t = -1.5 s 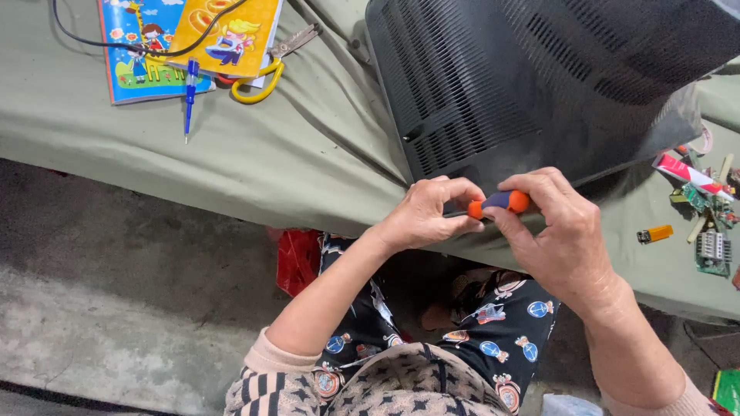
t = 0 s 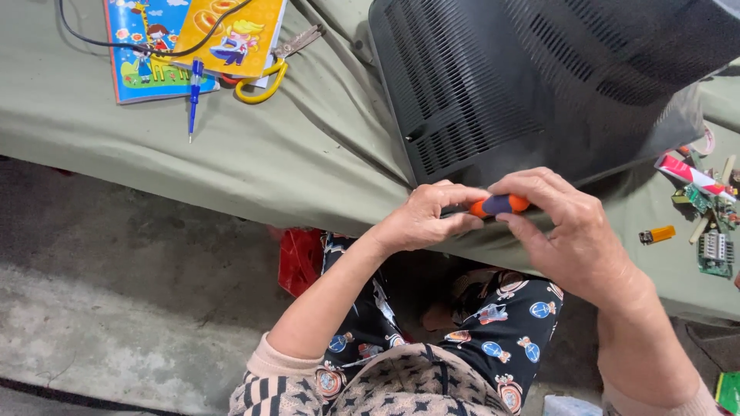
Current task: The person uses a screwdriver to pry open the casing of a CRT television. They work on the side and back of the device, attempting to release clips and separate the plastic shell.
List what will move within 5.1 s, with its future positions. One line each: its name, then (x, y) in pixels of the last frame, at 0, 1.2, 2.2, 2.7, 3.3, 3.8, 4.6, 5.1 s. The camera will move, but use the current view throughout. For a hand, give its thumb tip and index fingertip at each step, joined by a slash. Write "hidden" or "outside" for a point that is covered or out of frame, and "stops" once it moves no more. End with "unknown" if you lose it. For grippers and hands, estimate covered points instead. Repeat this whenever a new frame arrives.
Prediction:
left hand: (475, 228)/(488, 202) (475, 230)/(485, 199) (480, 230)/(475, 214) (487, 234)/(475, 217) (478, 234)/(474, 219) (480, 232)/(473, 217) (475, 232)/(467, 217) (475, 220)/(467, 221)
right hand: (511, 223)/(498, 192) (505, 221)/(501, 192) (495, 235)/(497, 178) (486, 227)/(501, 198) (493, 230)/(486, 193) (480, 227)/(490, 191) (476, 231)/(477, 196) (481, 226)/(484, 198)

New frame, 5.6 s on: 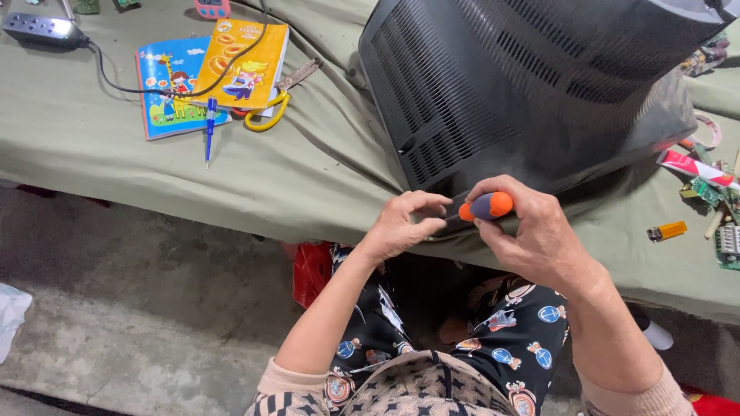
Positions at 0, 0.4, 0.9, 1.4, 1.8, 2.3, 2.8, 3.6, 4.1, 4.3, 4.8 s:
orange and blue screwdriver: (478, 209) (487, 209) (521, 220) (678, 311) (637, 255) (579, 237) (572, 238) (568, 236) (568, 237) (568, 237) (561, 238)
left hand: (443, 226)/(447, 205) (431, 233)/(432, 221) (437, 225)/(439, 223) (589, 241)/(596, 240) outside (627, 144)/(624, 144) (630, 147)/(626, 147) (620, 145)/(620, 147) (621, 154)/(621, 153) (613, 145)/(611, 145) (642, 144)/(638, 145)
right hand: (483, 222)/(472, 201) (494, 221)/(488, 199) (517, 232)/(532, 205) (715, 303)/(697, 287) (661, 244)/(652, 232) (587, 230)/(579, 218) (579, 230)/(570, 221) (575, 231)/(566, 221) (576, 230)/(567, 222) (576, 231)/(566, 221) (570, 230)/(559, 221)

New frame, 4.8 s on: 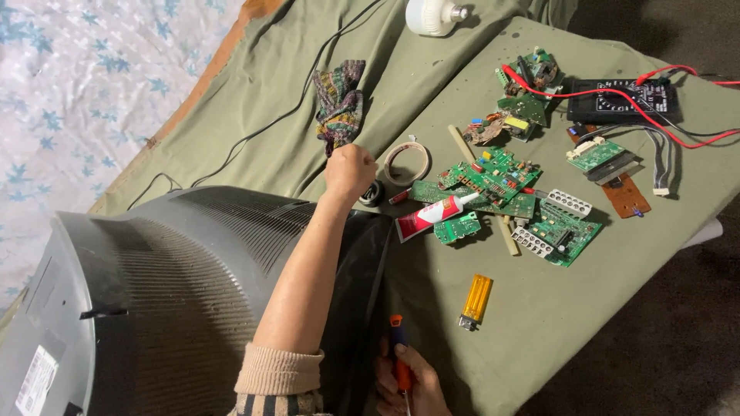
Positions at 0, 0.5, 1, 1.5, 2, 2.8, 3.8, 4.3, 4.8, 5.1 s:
orange and blue screwdriver: (401, 366) (404, 364) (406, 364) (404, 365) (403, 365) (412, 362) outside outside outside outside
black electrical tape roll: (371, 194) (371, 194) (371, 194) (383, 193) (395, 186) (395, 181) (160, 353) hidden hidden hidden
beige masking tape roll: (407, 163) (407, 163) (407, 163) (407, 163) (424, 154) (235, 304) stops
left hand: (367, 168)/(369, 168) (388, 171)/(391, 166) (361, 177)/(357, 181) (395, 196)/(379, 185) (396, 178)/(398, 170) (401, 180)/(388, 174) outside outside outside outside
right hand: (401, 347)/(384, 351) (401, 349)/(384, 350) (405, 345)/(390, 353) (404, 346)/(389, 354) (401, 348)/(384, 352) (410, 340)/(394, 349) outside outside outside outside

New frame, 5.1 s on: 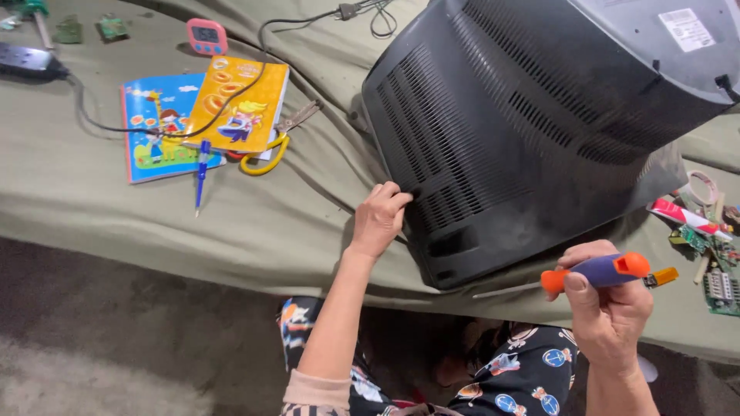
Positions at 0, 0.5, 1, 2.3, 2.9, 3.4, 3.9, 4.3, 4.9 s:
orange and blue screwdriver: (569, 278) (568, 236) (564, 223) (539, 219) (508, 211) (488, 228) (484, 222) (478, 246) (549, 258)
left hand: (398, 205)/(409, 199) (403, 204)/(411, 196) (409, 215)/(426, 191) (393, 221)/(398, 206) (397, 224)/(400, 209) (409, 235)/(414, 216) (413, 234)/(414, 216) stops
right hand: (568, 276)/(569, 267) (578, 229)/(582, 228) (566, 221)/(582, 208) (534, 225)/(559, 203) (501, 220)/(516, 196) (484, 248)/(475, 223) (477, 239)/(479, 211) (476, 269)/(482, 254) (548, 271)/(565, 257)

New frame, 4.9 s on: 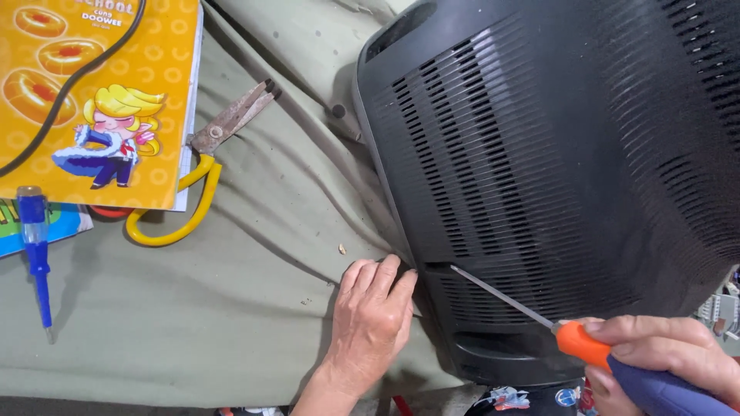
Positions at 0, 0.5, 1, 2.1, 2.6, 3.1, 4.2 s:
orange and blue screwdriver: (592, 348) (546, 335) (500, 353) (490, 394) (523, 330) (495, 373) (544, 285)
black CRT television: (555, 179) (555, 179) (555, 179) (555, 179) (555, 179) (555, 179) (537, 136)
left hand: (405, 299)/(412, 272) (401, 294)/(408, 272) (402, 281)/(406, 254) (396, 263)/(380, 224) (379, 243)/(376, 205) (369, 239)/(365, 205) outside
right hand: (589, 364)/(619, 356) (527, 352)/(553, 323) (488, 360)/(478, 344) (488, 392)/(473, 374) (474, 337)/(466, 335) (480, 372)/(465, 349) (577, 271)/(549, 269)

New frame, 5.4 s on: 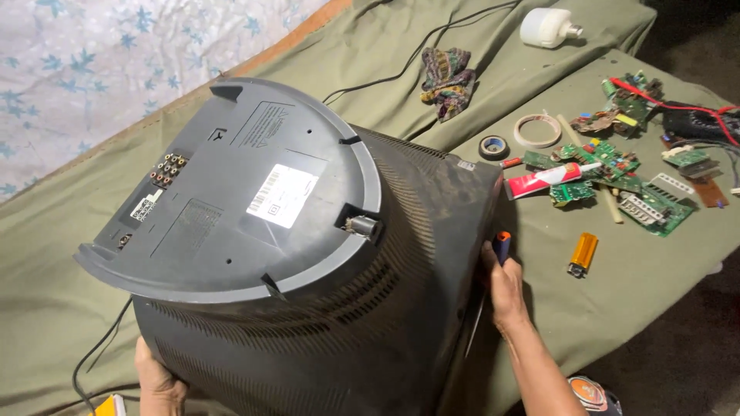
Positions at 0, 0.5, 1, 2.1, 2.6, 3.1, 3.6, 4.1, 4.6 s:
orange and blue screwdriver: (499, 260) (489, 247) (481, 245) (552, 328) outside outside (455, 382) outside outside
black CRT television: (301, 248) (301, 261) (291, 278) (325, 299) (288, 361) (276, 360) (270, 369) (272, 403) (272, 403)
left hand: (147, 327)/(167, 322) (136, 375)/(155, 369) (139, 415)/(160, 398) outside/(189, 379) (158, 404)/(182, 377) (160, 411)/(183, 381) outside/(174, 383) outside outside
right hand: (485, 239)/(478, 262) (475, 234)/(475, 264) (469, 228)/(467, 250) (541, 310)/(540, 294) outside/(455, 388) outside/(443, 382) (434, 381)/(430, 350) (506, 410)/(501, 386) outside

